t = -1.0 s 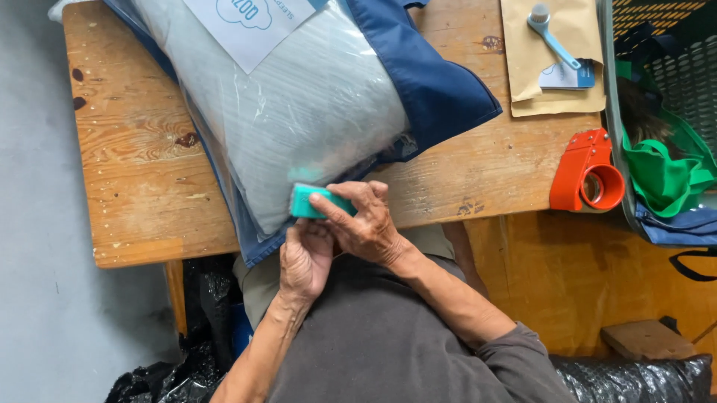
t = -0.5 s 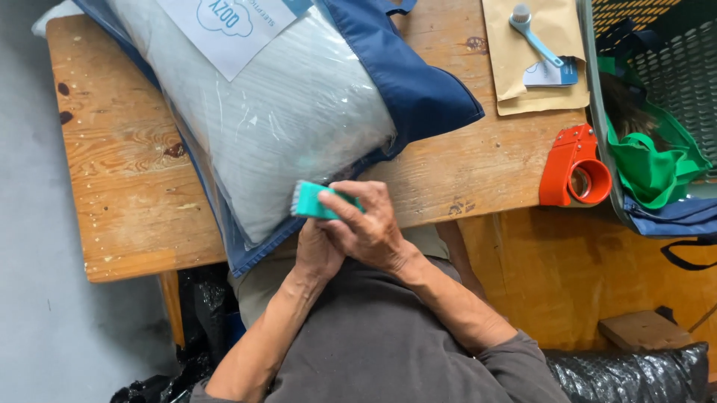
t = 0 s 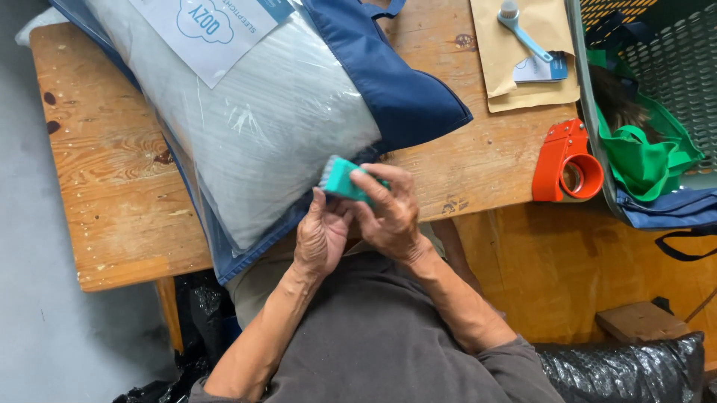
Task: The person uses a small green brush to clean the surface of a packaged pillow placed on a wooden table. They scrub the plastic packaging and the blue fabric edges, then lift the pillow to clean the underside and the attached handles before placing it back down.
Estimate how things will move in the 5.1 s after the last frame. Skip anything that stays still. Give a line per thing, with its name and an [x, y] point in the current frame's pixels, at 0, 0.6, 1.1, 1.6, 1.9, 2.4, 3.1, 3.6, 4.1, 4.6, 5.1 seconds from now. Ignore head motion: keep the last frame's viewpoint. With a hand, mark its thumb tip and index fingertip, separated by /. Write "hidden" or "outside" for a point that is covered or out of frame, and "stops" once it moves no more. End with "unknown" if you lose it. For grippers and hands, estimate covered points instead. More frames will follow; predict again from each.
small green brush: [352, 181] [355, 176] [381, 162] [417, 149] [463, 130] [483, 123] [472, 132] [440, 121] [376, 88] [372, 102] outside
pillow in blue and clear bag: [263, 95] [255, 84] [247, 82] [247, 76] [253, 67] [258, 62] [251, 84] [248, 106] [241, 115] [239, 111] [250, 108]
left hand: [319, 188]/[338, 178] [350, 173]/[369, 171] [368, 163]/[389, 162] [400, 157]/[421, 153] [397, 144]/[426, 138] [414, 133]/[440, 123] [403, 178]/[424, 184] [297, 282]/[308, 270] [111, 240]/[42, 226] [169, 200]/[100, 182] [169, 213]/[240, 196]
right hand: [349, 199]/[354, 174] [350, 193]/[351, 172] [372, 179]/[379, 157] [405, 168]/[420, 145] [454, 142]/[477, 119] [470, 137]/[497, 111] [478, 130]/[492, 107] [418, 115]/[432, 105] [353, 75]/[361, 79] [331, 91]/[347, 92] outside

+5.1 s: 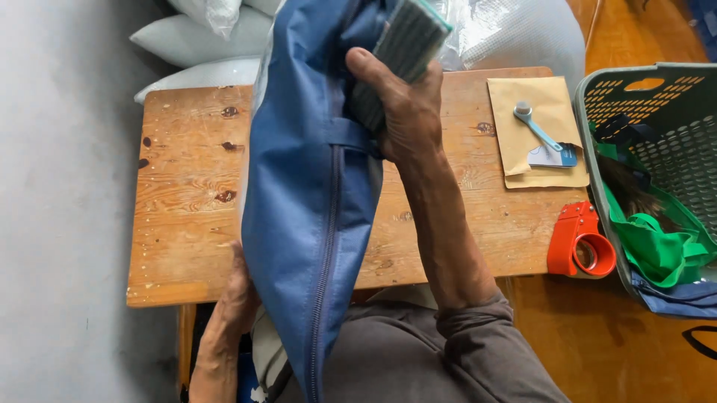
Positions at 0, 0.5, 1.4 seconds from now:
small green brush: [401, 56] [246, 166] [386, 209]
pillow in blue and clear bag: [314, 168] [232, 162] [267, 166]
left hand: [232, 243]/[285, 237] [191, 274]/[172, 253] [242, 277]/[241, 261]
right hand: [351, 53]/[371, 52] [191, 207]/[172, 125] [355, 231]/[359, 219]

